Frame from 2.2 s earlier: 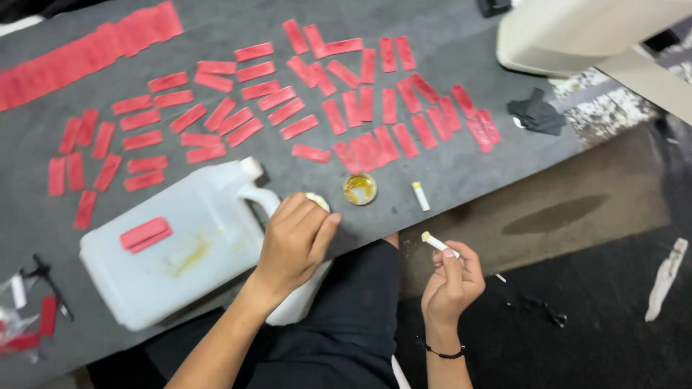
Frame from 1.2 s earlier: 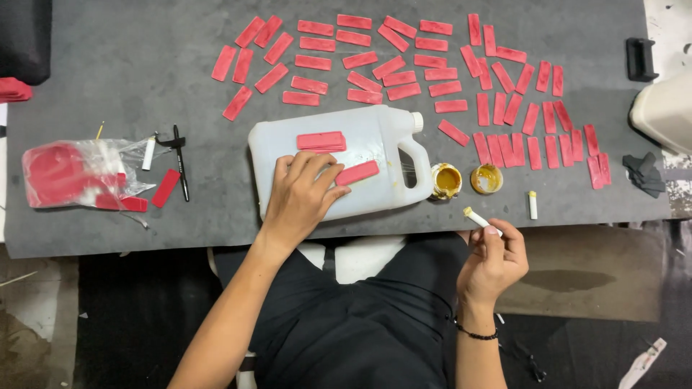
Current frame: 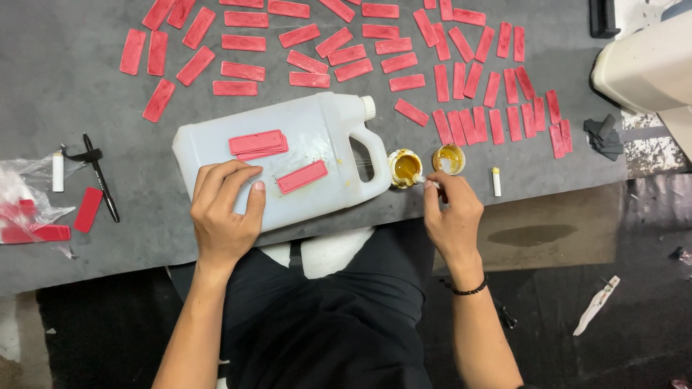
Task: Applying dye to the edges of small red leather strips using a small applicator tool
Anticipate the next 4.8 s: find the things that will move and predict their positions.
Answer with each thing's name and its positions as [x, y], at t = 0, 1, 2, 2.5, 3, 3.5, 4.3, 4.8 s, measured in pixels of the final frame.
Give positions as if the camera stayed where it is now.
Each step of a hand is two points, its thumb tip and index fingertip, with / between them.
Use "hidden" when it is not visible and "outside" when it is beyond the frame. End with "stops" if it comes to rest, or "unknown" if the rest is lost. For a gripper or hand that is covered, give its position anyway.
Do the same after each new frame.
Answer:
white applicator stick: [426, 180] [303, 183] [287, 182] [280, 190] [281, 194] [321, 175] [318, 174] [307, 176]
left hand: [258, 177]/[260, 170] [240, 180]/[244, 171] [227, 178]/[234, 171] stops
right hand: [429, 181]/[427, 177] [307, 183]/[304, 179] [296, 181]/[291, 179] [290, 188]/[287, 187] [289, 196]/[282, 194] [333, 176]/[326, 174] [328, 175]/[323, 176] [316, 178]/[311, 178]

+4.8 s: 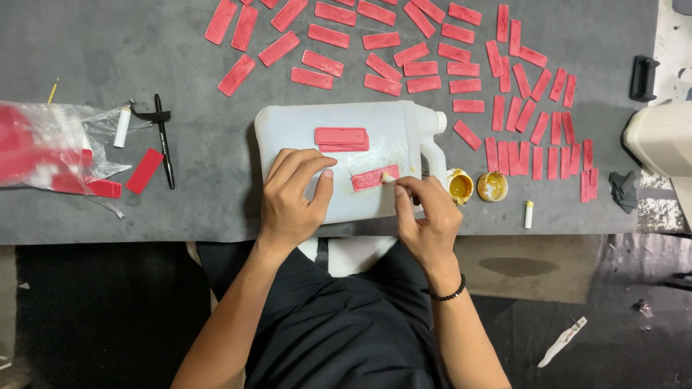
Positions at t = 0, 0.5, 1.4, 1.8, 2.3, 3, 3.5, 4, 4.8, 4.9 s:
white applicator stick: [391, 180] [374, 193] [450, 198] [462, 216] [478, 225] [539, 257] [551, 281] [553, 273] [541, 265] [533, 258]
red leather strip: [375, 177] [375, 177] [375, 177] [378, 179] [388, 184] [576, 210] [573, 192] [563, 191] [582, 191] [582, 191]
left hand: [326, 167]/[334, 164] [326, 168]/[335, 163] [349, 184]/[351, 175] [355, 193]/[358, 183] [374, 194]/[377, 195] [583, 199]/[589, 197] [585, 174]/[583, 183] [574, 169]/[572, 174] [565, 214]/[542, 226] [526, 213]/[502, 231]
right hand: [400, 183]/[395, 183] [379, 199]/[374, 197] [460, 199]/[458, 193] [470, 218]/[470, 214] [486, 229]/[486, 223] [545, 263]/[545, 258] [556, 288]/[554, 283] [558, 279]/[556, 274] [553, 270]/[548, 265] [546, 263]/[542, 256]

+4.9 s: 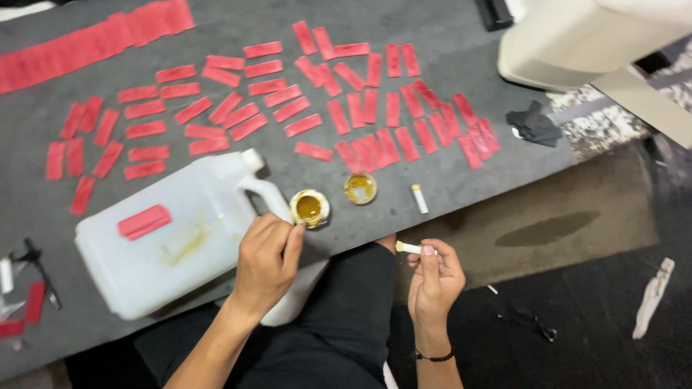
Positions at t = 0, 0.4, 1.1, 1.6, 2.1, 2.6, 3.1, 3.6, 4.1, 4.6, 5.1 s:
white applicator stick: [414, 249] [334, 258] [329, 225] [310, 205] [308, 203] [319, 206] [254, 228] [170, 248] [168, 241] [162, 251] [159, 258]
red leather strip: [142, 219] [145, 216] [193, 236] stops
left hand: [298, 226]/[286, 252] [134, 235]/[116, 211] [182, 258]/[163, 235] [171, 251]/[166, 240] [161, 249]/[159, 242] [157, 252]/[157, 242] [137, 251]/[137, 241] [119, 254]/[119, 243] [112, 255]/[112, 244] stops
right hand: [427, 248]/[425, 242] [345, 255]/[346, 250] [334, 226]/[337, 220] [313, 201]/[311, 199] [313, 202]/[310, 201] [333, 204]/[331, 199] [259, 233]/[263, 222] [177, 255]/[171, 250] [177, 246]/[174, 243] [171, 251]/[166, 251] [166, 257]/[161, 257]

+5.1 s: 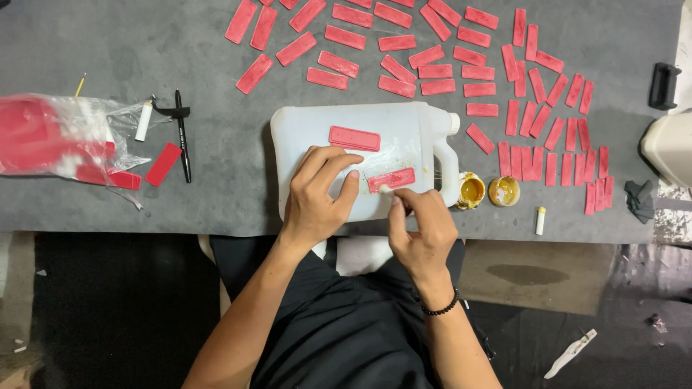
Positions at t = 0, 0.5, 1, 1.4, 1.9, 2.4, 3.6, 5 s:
white applicator stick: [389, 192] [387, 195] [416, 175] [397, 178] [420, 173] [426, 175] [424, 182] [462, 233]
left hand: [352, 168]/[362, 160] [353, 167]/[361, 160] [353, 166]/[362, 159] [354, 166]/[363, 158] [353, 165]/[362, 157] [354, 163]/[362, 156] [354, 163]/[363, 156] [374, 187]/[380, 181]
right hand: [398, 194]/[393, 192] [394, 201]/[389, 198] [426, 181]/[421, 177] [404, 186]/[400, 182] [429, 178]/[424, 176] [433, 180]/[428, 176] [432, 190]/[427, 188] [473, 239]/[471, 232]

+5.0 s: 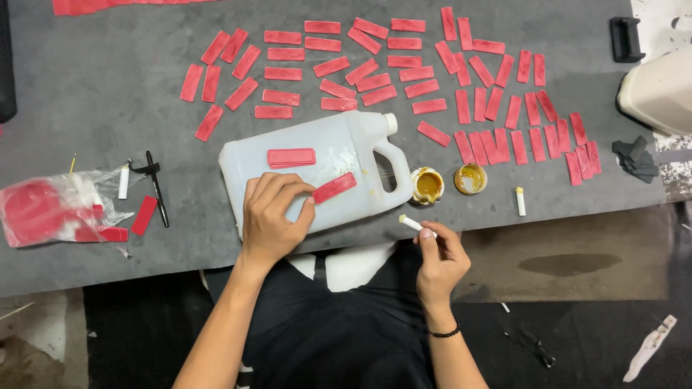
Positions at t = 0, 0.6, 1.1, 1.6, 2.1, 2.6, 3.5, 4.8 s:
white applicator stick: [415, 226] [454, 225] [529, 252] [543, 254] [545, 257] [550, 260] [426, 229] [443, 182]
red leather strip: [334, 188] [410, 204] [560, 179] [562, 174] stops
red leather strip: [291, 157] [291, 157] [291, 157] [291, 157] [291, 157] [291, 157] [294, 153] [337, 185]
left hand: [309, 196]/[313, 190] [383, 202]/[390, 199] [556, 164]/[554, 172] [555, 150]/[550, 160] [551, 146]/[554, 158] [594, 143]/[592, 144] [281, 167]/[275, 144] [301, 183]/[303, 176]
right hand: [426, 229]/[424, 223] [464, 228]/[462, 221] [538, 259]/[532, 253] [551, 260]/[544, 254] [554, 262]/[546, 257] [558, 267]/[553, 262] [438, 234]/[436, 228] [447, 181]/[446, 178]

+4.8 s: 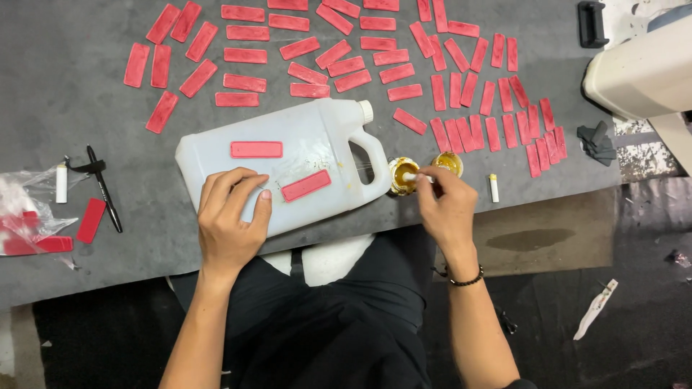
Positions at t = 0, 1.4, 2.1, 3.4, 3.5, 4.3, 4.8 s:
white applicator stick: [416, 177] [311, 185] [278, 194] [300, 190] [279, 202] [315, 173] [324, 184]
left hand: [265, 186]/[266, 179] [250, 187]/[254, 180] [244, 187]/[249, 180] stops
right hand: [419, 177]/[419, 173] [320, 191]/[317, 187] [287, 199]/[281, 198] [313, 194]/[306, 192] [289, 208]/[280, 205] [325, 176]/[320, 174] [335, 186]/[329, 185]

